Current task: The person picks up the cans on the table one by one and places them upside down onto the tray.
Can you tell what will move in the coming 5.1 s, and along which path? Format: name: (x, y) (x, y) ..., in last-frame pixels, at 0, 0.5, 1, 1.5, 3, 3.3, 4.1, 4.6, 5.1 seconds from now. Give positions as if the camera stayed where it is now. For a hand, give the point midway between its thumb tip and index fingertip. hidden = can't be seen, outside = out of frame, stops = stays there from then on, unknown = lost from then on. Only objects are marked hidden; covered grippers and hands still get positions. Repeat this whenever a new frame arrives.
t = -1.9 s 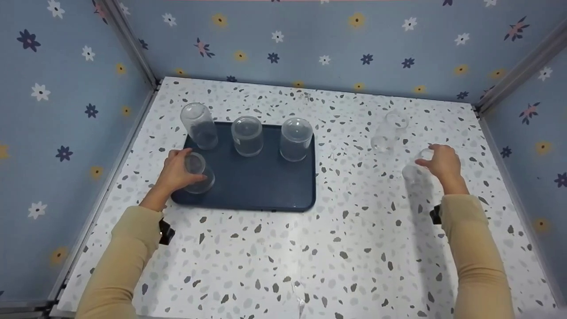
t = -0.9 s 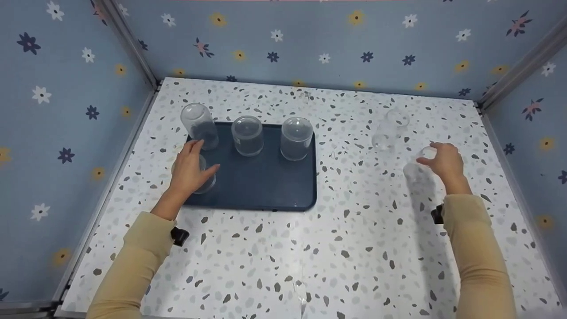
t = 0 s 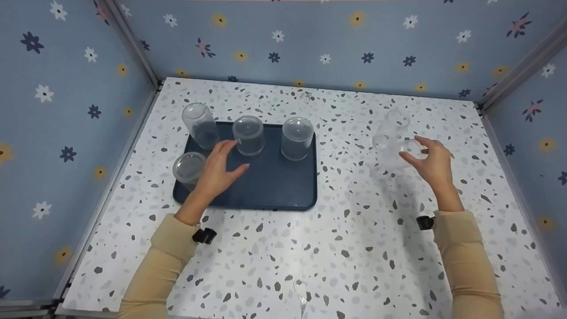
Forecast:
short clear plastic can: (400, 155) (376, 154) (359, 157) (343, 161) (317, 176) (311, 176) (293, 177) (282, 179) (268, 180)
left hand: (237, 149) (254, 154) (268, 157) (284, 158) (296, 170) (296, 169) (284, 169) (275, 170) (265, 168)
right hand: (401, 141) (384, 142) (370, 147) (356, 151) (328, 163) (327, 162) (354, 132) (370, 114) (380, 108)

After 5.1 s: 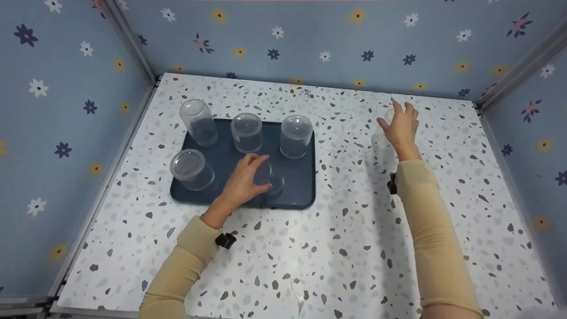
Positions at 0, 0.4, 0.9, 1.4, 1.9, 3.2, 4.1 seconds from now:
short clear plastic can: (267, 178) (253, 175) (243, 172) stops
tall clear plastic can: (389, 129) (389, 129) (389, 129) (389, 130) (389, 129) (386, 130) (362, 137)
left hand: (263, 166) (254, 163) (245, 161) (243, 164) stops
right hand: (380, 106) (384, 107) (380, 107) (382, 110) (382, 108) (385, 111) (369, 122)

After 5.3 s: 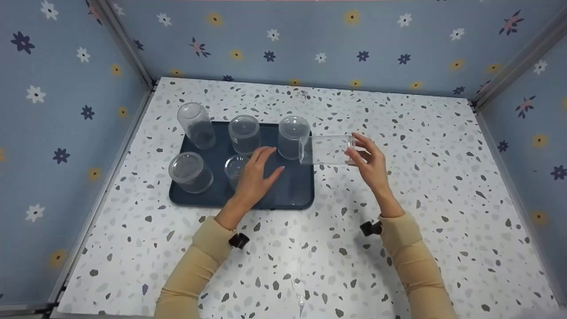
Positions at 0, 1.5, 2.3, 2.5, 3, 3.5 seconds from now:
tall clear plastic can: (328, 150) (308, 163) (297, 166) (294, 167) (291, 171) (293, 172)
left hand: (274, 154) (286, 150) (288, 150) (289, 152) (293, 156) (296, 159)
right hand: (344, 139) (328, 154) (323, 160) (323, 162) (326, 165) (333, 162)

